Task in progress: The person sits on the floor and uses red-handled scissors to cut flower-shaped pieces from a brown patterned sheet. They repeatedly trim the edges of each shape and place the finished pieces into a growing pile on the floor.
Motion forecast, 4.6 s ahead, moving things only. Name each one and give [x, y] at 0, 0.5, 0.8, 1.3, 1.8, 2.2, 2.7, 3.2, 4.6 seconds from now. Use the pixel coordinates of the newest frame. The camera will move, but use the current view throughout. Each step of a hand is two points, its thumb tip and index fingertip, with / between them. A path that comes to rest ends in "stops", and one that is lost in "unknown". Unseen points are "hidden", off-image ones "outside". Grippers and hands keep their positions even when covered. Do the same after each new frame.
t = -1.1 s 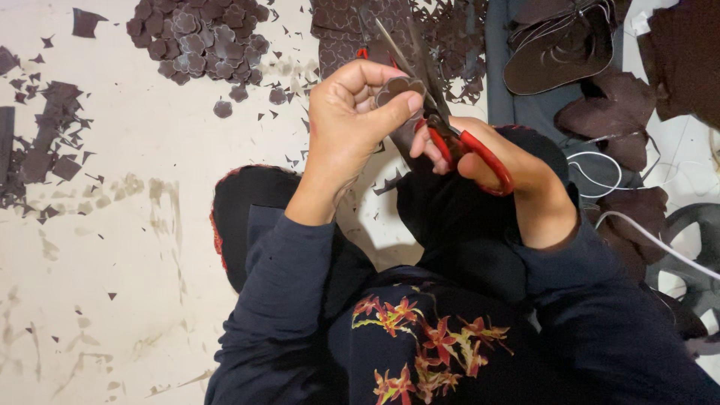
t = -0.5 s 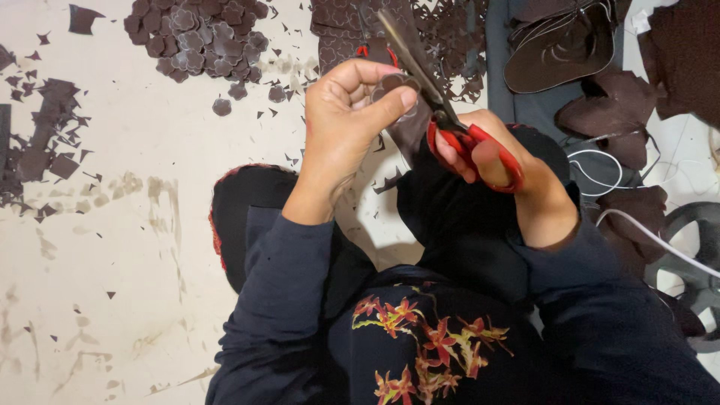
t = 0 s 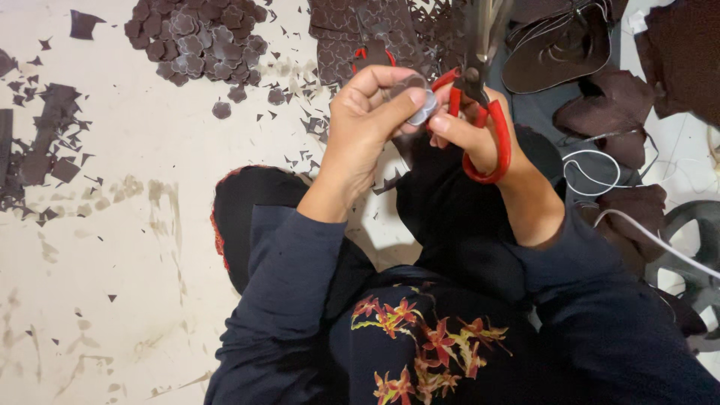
red-handled scissors: [472, 88] [466, 84] [435, 113] [432, 113] [431, 115] [432, 114] [426, 107] [458, 80] [565, 42]
brown flower-shaped piece: [414, 101] [400, 84] [395, 78] [394, 82] [395, 83] [399, 87] [396, 82] [415, 88] hidden
left hand: [417, 93]/[413, 77] [405, 78]/[401, 57] [401, 74]/[391, 55] [401, 72]/[390, 55] [400, 73]/[391, 56] [406, 79]/[397, 64] [398, 73]/[391, 64] [417, 91]/[400, 60] [170, 43]/[158, 49]
right hand: [438, 120]/[433, 111] [461, 113]/[427, 107] [447, 144]/[412, 137] [455, 144]/[422, 148] [459, 145]/[425, 154] [467, 143]/[421, 153] [454, 145]/[399, 136] [426, 108]/[424, 103] [530, 60]/[522, 57]

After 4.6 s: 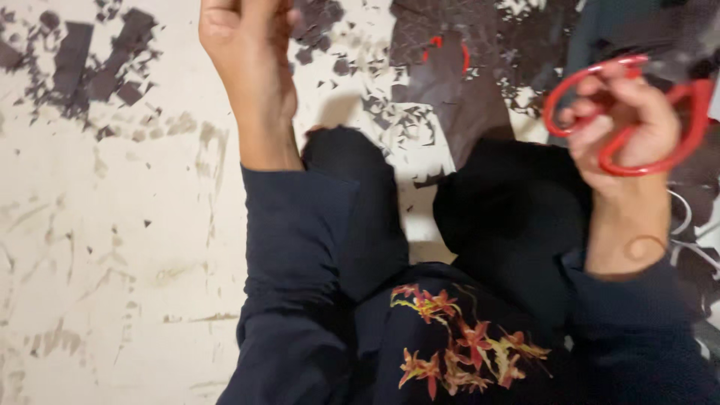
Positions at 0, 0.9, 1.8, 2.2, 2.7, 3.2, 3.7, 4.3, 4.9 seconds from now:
red-handled scissors: [666, 74] [642, 146] [641, 149] [517, 136] [337, 130] [441, 137] [637, 23] [629, 38] [568, 64]
small brown cut piece: [342, 68] [342, 68] [347, 87] hidden hidden hidden hidden hidden hidden
brown flower-shaped piece: hidden hidden hidden hidden hidden hidden [525, 30] [531, 40] [488, 33]
left hand: outside [283, 29]/[263, 20] [350, 101]/[342, 90] [339, 6]/outside unknown
right hand: [621, 85]/[612, 80] [639, 162]/[631, 163] [631, 172]/[614, 175] [471, 173]/[455, 162] [296, 227]/[320, 203] [385, 218]/[394, 204] [558, 47]/[561, 31] [551, 53]/[563, 40] [530, 84]/[511, 76]

